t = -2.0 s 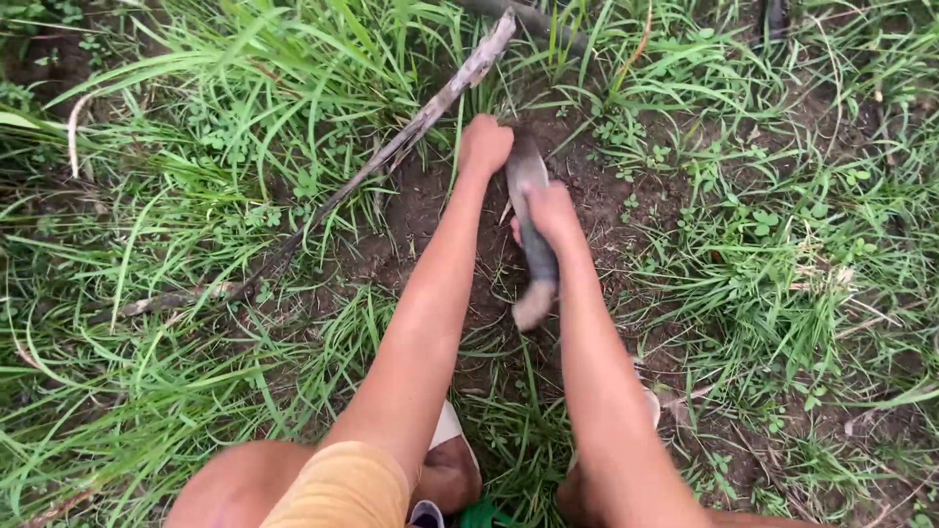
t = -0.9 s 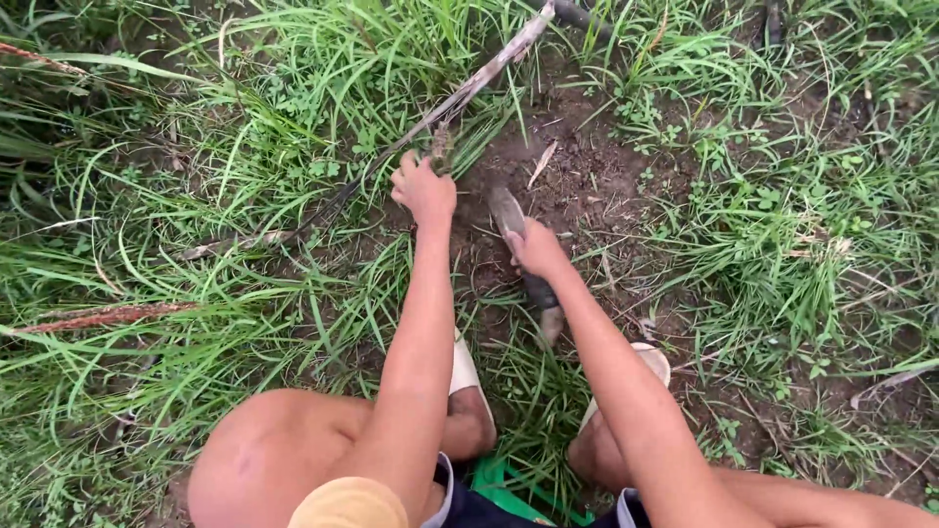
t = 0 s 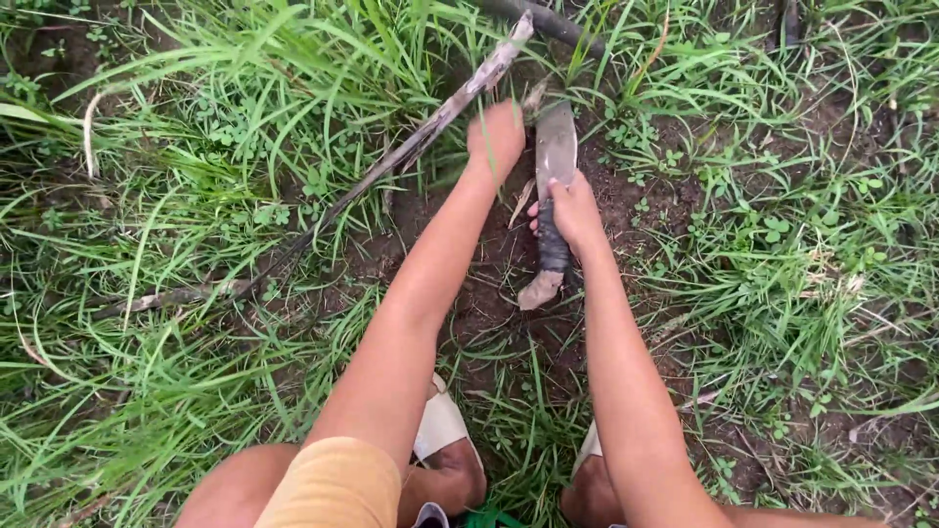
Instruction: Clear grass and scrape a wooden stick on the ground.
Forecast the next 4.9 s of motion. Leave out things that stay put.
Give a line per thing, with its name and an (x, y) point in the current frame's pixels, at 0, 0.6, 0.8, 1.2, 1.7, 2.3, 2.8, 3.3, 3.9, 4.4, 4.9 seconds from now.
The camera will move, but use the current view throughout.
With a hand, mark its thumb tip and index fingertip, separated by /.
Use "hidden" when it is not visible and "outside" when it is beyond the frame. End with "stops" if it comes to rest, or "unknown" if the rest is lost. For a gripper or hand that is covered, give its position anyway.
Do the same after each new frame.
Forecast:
machete with black-wrapped handle: (553, 198) (541, 190) (547, 190) (523, 227) (512, 211) (490, 235) (502, 206) (537, 206) (617, 209) (620, 203) (613, 214)
bunch of uprooted grass: (521, 106) (495, 87) (497, 113) (488, 166) (466, 123) (436, 156) (479, 104) (496, 144) (615, 159) (635, 158) (619, 114)
left hand: (511, 119)/(506, 119) (486, 102)/(478, 69) (486, 137)/(486, 133) (481, 187)/(477, 176) (450, 134)/(450, 120) (412, 176)/(414, 165) (456, 103)/(456, 104) (472, 159)/(479, 147) (603, 163)/(608, 151) (614, 156)/(623, 150) (605, 113)/(601, 117)
right hand: (552, 179)/(549, 175) (538, 175)/(534, 175) (544, 171)/(541, 168) (510, 197)/(509, 216) (503, 179)/(496, 197) (471, 206)/(472, 225) (495, 170)/(496, 180) (539, 178)/(528, 189) (633, 186)/(614, 192) (636, 184)/(613, 191) (630, 190)/(614, 194)

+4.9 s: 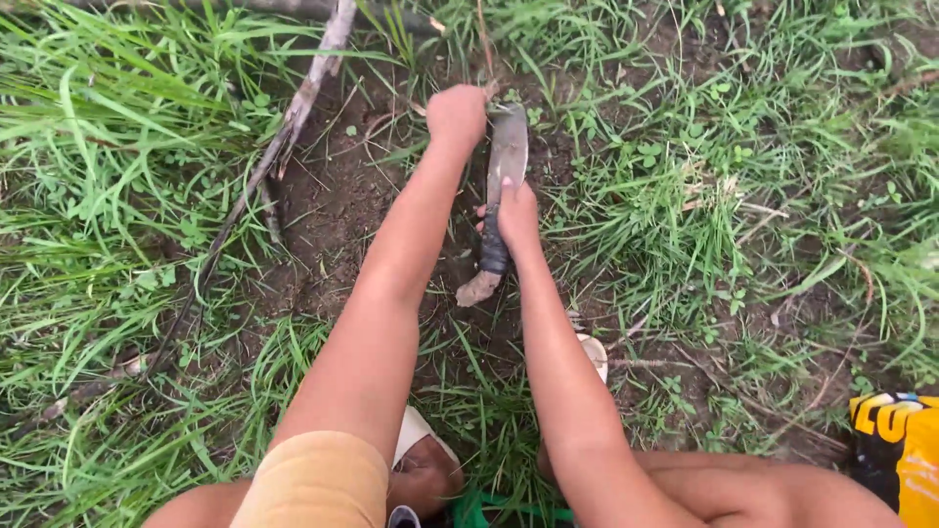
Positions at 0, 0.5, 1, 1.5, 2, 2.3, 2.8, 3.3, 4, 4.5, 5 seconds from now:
machete with black-wrapped handle: (500, 202) (501, 180) (478, 175) (476, 190) (560, 195) (553, 198) (522, 182) (522, 214) (488, 322) (507, 322) (507, 324)
bunch of uprooted grass: (486, 98) (499, 144) (450, 105) (450, 94) (522, 166) (543, 142) (528, 115) (449, 125) (461, 258) (461, 264) (458, 327)
left hand: (472, 100)/(470, 104) (499, 161)/(487, 161) (430, 109)/(432, 95) (432, 115)/(430, 116) (496, 177)/(503, 170) (526, 142)/(534, 132) (510, 118)/(511, 116) (437, 152)/(435, 142) (443, 265)/(444, 257) (461, 287)/(457, 286) (477, 349)/(443, 317)
right hand: (509, 176)/(497, 182) (499, 163)/(496, 158) (478, 150)/(472, 158) (475, 169)/(471, 172) (575, 179)/(567, 181) (562, 178)/(545, 186) (528, 149)/(518, 162) (516, 197)/(506, 214) (470, 281)/(471, 294) (497, 302)/(495, 308) (494, 305)/(493, 307)

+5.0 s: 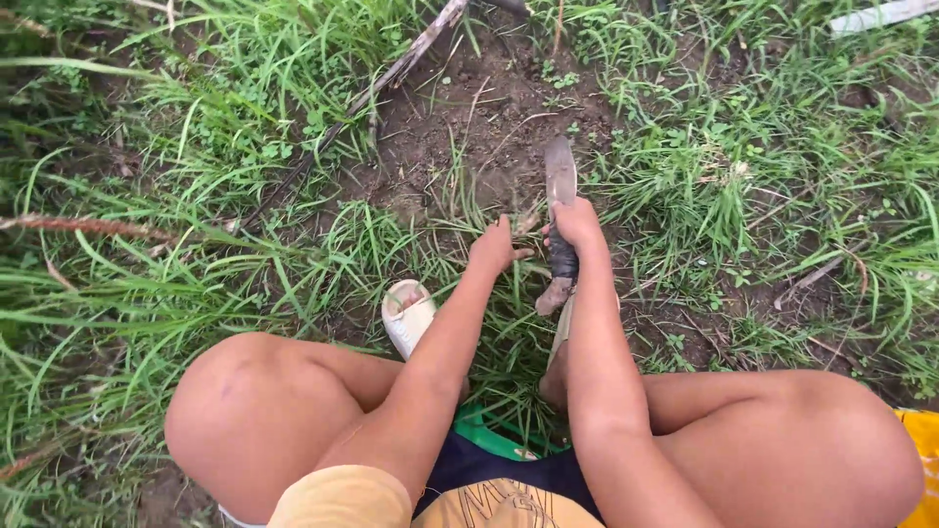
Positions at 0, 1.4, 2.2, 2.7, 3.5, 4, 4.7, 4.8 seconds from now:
machete with black-wrapped handle: (562, 223) (589, 232) (705, 288) (647, 253) (381, 191) (412, 188) (416, 209) (419, 202)
bunch of uprooted grass: (515, 230) (486, 109) (689, 166) (587, 145) (313, 167) (327, 172) (375, 188) (374, 183)
left hand: (529, 251)/(502, 222) (489, 129)/(482, 130) (666, 179)/(676, 172) (562, 177)/(564, 167) (323, 197)/(321, 195) (333, 191)/(329, 192) (382, 198)/(376, 204) (385, 198)/(379, 205)
right hand: (554, 201)/(551, 209) (585, 207)/(579, 212) (713, 265)/(701, 266) (640, 230)/(632, 231) (354, 175)/(353, 180) (381, 173)/(384, 178) (393, 193)/(400, 200) (399, 188)/(403, 197)

